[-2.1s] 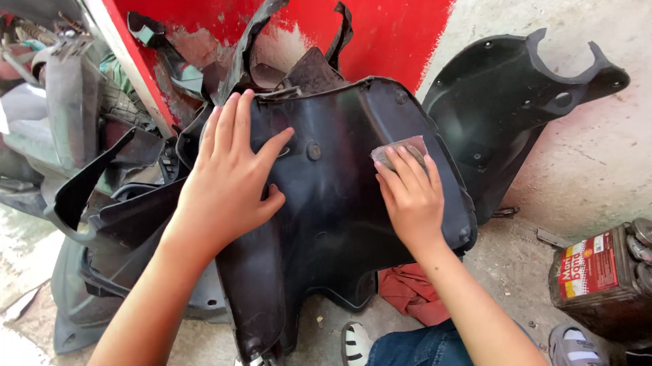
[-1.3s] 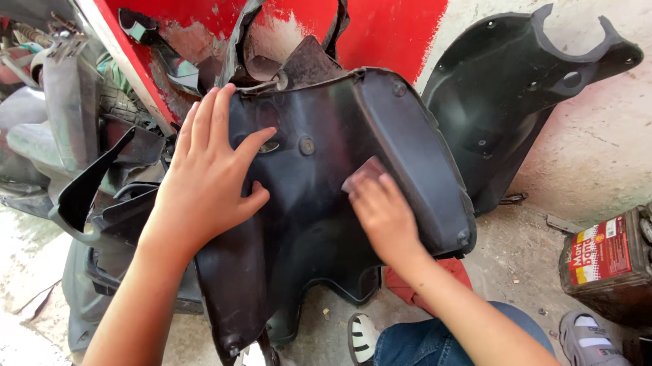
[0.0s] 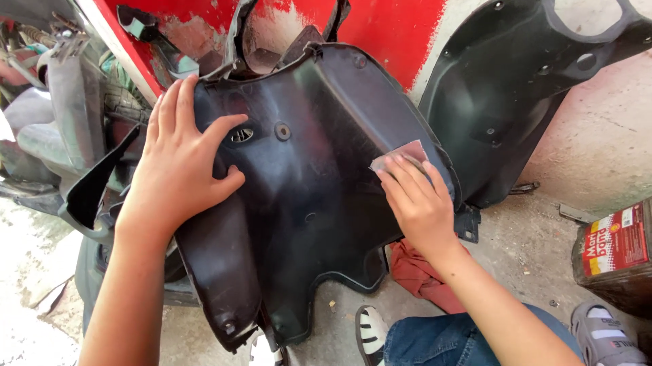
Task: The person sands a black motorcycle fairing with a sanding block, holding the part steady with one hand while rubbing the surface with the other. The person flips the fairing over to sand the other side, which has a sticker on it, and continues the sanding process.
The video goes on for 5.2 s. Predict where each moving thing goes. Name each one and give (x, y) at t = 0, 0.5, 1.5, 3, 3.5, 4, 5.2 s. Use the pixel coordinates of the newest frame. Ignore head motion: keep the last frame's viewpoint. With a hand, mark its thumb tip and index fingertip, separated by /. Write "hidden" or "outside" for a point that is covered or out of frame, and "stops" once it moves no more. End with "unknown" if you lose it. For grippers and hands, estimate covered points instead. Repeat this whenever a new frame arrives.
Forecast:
black motorcycle fairing with flag sticker: (304, 191) (305, 191) (305, 190) (303, 190) (308, 192) (319, 198) (344, 205)
small gray-brown sanding pad: (400, 158) (374, 184) (414, 172) (417, 188) (383, 199) (382, 189) (354, 194)
left hand: (238, 171)/(240, 114) (237, 170)/(242, 116) (235, 169)/(237, 118) (228, 169)/(229, 119) (236, 173)/(238, 121) (254, 182)/(258, 130) (285, 201)/(295, 147)
right hand: (389, 183)/(384, 171) (381, 208)/(371, 195) (401, 194)/(404, 193) (408, 215)/(404, 205) (389, 223)/(378, 206) (388, 214)/(376, 196) (357, 228)/(343, 202)

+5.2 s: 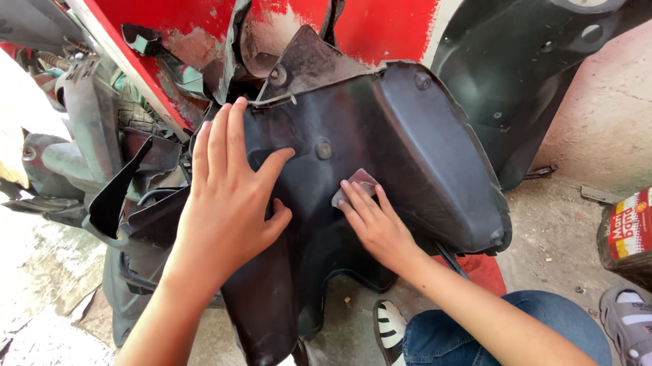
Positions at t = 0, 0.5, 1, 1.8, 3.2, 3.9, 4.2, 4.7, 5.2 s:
black motorcycle fairing with flag sticker: (336, 201) (330, 200) (338, 202) (335, 204) (343, 212) (346, 212) (349, 213) (344, 210) (344, 207)
small gray-brown sanding pad: (354, 189) (342, 192) (321, 208) (335, 190) (341, 154) (346, 129) (355, 115) (338, 155) (339, 155)
left hand: (279, 202)/(283, 148) (274, 201)/(278, 144) (282, 207)/(290, 153) (273, 205)/(285, 151) (285, 211)/(301, 154) (288, 211)/(307, 154) (288, 214)/(307, 158) (279, 212)/(297, 156) (278, 206)/(295, 152)
right hand: (360, 223)/(344, 198) (346, 217)/(331, 196) (327, 226)/(310, 209) (344, 215)/(324, 194) (344, 175)/(328, 152) (349, 154)/(334, 127) (357, 140)/(341, 111) (346, 176)/(326, 154) (343, 180)/(327, 156)

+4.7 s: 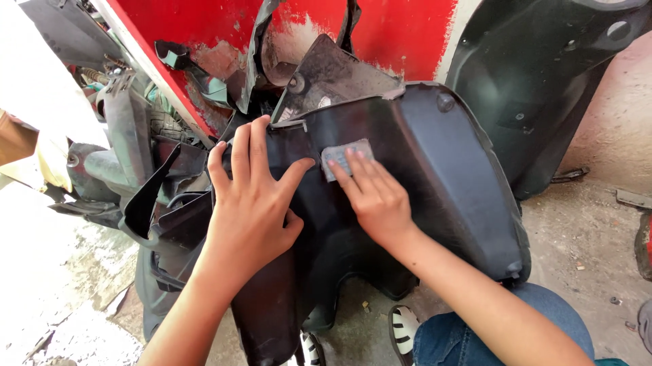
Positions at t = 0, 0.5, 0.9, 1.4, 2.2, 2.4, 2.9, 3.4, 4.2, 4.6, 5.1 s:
black motorcycle fairing with flag sticker: (348, 211) (349, 209) (347, 207) (341, 208) (341, 209) (337, 209) (337, 205) (337, 206) (342, 200) stops
small gray-brown sanding pad: (346, 159) (347, 159) (339, 176) (322, 198) (330, 185) (315, 220) (305, 228) (314, 220) (353, 179) (320, 211) (330, 208)
left hand: (286, 213)/(303, 159) (286, 207)/(301, 156) (286, 208)/(299, 156) (278, 203)/(291, 153) (280, 200)/(292, 150) (278, 202)/(289, 150) (277, 194)/(284, 141) (277, 193)/(285, 141) (281, 179)/(283, 128) (274, 181)/(279, 131) (280, 175)/(280, 129)
right hand: (354, 180)/(334, 157) (352, 183)/(336, 160) (346, 199)/(328, 177) (333, 222)/(319, 202) (340, 205)/(324, 185) (326, 242)/(307, 222) (316, 248)/(298, 225) (326, 239)/(307, 220) (363, 198)/(349, 175) (329, 231)/(313, 211) (339, 228)/(322, 210)

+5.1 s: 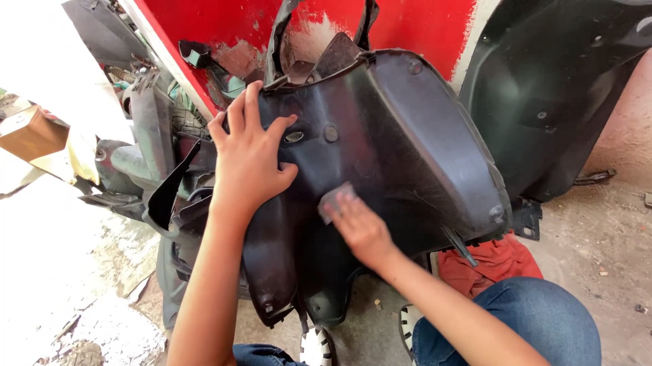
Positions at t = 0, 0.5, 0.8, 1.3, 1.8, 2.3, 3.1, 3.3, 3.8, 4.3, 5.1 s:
black motorcycle fairing with flag sticker: (346, 188) (349, 188) (346, 188) (354, 194) (360, 195) (390, 180) (434, 208) (423, 229) (401, 221) (379, 222) (364, 226)
small gray-brown sanding pad: (337, 201) (362, 181) (341, 214) (309, 295) (303, 299) (409, 308) (596, 268) (598, 251) (545, 165) (467, 158) (431, 173)
left hand: (288, 165)/(289, 120) (286, 163)/(286, 118) (284, 163)/(281, 117) (281, 132)/(274, 104) (279, 124)/(274, 101) (255, 93)/(247, 82) (317, 137)/(332, 130) (347, 151)/(353, 141) (344, 165)/(342, 153) (307, 182)/(296, 178) (300, 177)/(278, 191)
right hand: (346, 222)/(329, 203) (369, 198)/(356, 181) (358, 232)/(340, 215) (287, 326)/(309, 275) (282, 330)/(311, 277) (387, 314)/(403, 284) (532, 266)/(558, 243) (536, 257)/(553, 224) (509, 178)/(504, 153) (443, 164)/(437, 156) (411, 174)/(420, 171)

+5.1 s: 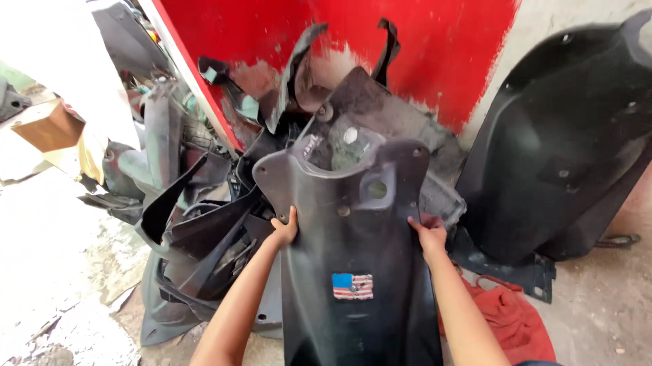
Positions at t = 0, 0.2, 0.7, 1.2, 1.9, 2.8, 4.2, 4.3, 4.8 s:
black motorcycle fairing with flag sticker: (354, 269) (354, 271) (347, 282) (344, 285) (344, 284) (343, 281) (339, 269) (336, 267) (348, 260)
small gray-brown sanding pad: (431, 222) (429, 223) (455, 238) (419, 292) (430, 307) (421, 306) (425, 295) (427, 293) (407, 296)
left hand: (295, 208)/(271, 219) (293, 212)/(270, 221) (304, 215)/(283, 203) (288, 226)/(270, 220) (290, 288)/(283, 298) (284, 281)/(273, 282) (307, 251)/(268, 235) (330, 230)/(291, 207) (319, 190)/(315, 139)
right hand: (410, 220)/(420, 218) (409, 221)/(420, 220) (442, 227)/(444, 237) (410, 282)/(423, 286) (416, 298)/(422, 303) (405, 298)/(416, 304) (408, 283)/(423, 289) (415, 280)/(430, 288) (398, 289)/(411, 287)

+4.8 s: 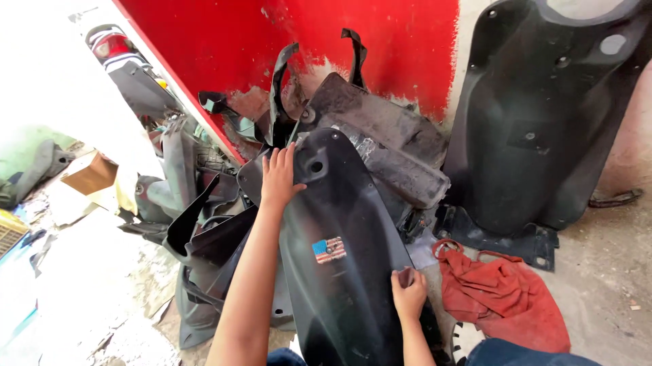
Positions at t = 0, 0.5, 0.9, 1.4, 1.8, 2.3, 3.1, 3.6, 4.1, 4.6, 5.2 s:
black motorcycle fairing with flag sticker: (341, 249) (312, 260) (293, 235) (324, 219) (320, 222) (317, 223) (317, 222) (316, 221) (316, 221) (314, 220) (311, 218)
small gray-brown sanding pad: (405, 277) (380, 267) (334, 224) (327, 204) (334, 200) (331, 203) (331, 203) (335, 202) (335, 197) (317, 186) (320, 184)
left hand: (304, 189)/(290, 143) (295, 192)/(289, 148) (290, 185)/(291, 146) (293, 138)/(276, 139) (286, 135)/(272, 138) stops
right hand: (396, 271)/(409, 268) (368, 262)/(374, 256) (334, 230)/(337, 224) (320, 215)/(328, 201) (329, 203)/(336, 197) (330, 207)/(333, 203) (330, 208)/(331, 198) (329, 208)/(331, 200) (332, 199)/(336, 191) (317, 191)/(322, 182) (325, 188)/(324, 189)

